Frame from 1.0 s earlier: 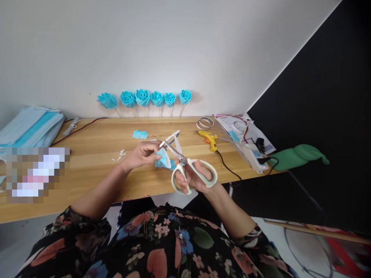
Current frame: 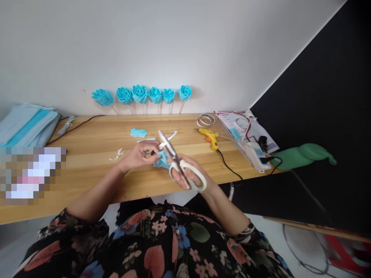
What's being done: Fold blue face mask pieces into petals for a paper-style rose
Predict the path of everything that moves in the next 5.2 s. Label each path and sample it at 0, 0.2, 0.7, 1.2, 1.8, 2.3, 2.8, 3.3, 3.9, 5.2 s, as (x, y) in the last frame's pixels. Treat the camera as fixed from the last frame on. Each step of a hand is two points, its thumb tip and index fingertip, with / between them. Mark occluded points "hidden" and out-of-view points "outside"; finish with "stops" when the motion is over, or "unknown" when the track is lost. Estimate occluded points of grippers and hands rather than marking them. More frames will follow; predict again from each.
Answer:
white-handled scissors: (179, 164) (199, 140) (188, 142) (192, 140) (204, 132) (195, 163) (192, 158) (194, 159) (184, 169) (193, 155)
thin white tape roll: (169, 138) (169, 141) (170, 144) (170, 144) (169, 143) (166, 137) (167, 141) (167, 142) (168, 139) (179, 128)
folded triangular blue mask piece: (162, 158) (165, 160) (164, 162) (164, 160) (164, 160) (163, 156) (163, 162) (164, 163) (162, 158) (163, 128)
left hand: (163, 155)/(158, 160) (164, 158)/(159, 163) (167, 161)/(162, 165) (166, 160)/(162, 164) (164, 159)/(160, 162) (161, 156)/(157, 160) (162, 162)/(159, 165) (162, 163)/(160, 166) (160, 156)/(155, 160) (164, 129)/(158, 134)
right hand: (185, 167)/(171, 159) (184, 152)/(191, 135) (178, 148)/(184, 133) (183, 146)/(188, 132) (189, 140)/(197, 124) (209, 160)/(184, 163) (205, 153)/(182, 159) (205, 156)/(187, 164) (193, 168)/(173, 169) (199, 150)/(195, 151)

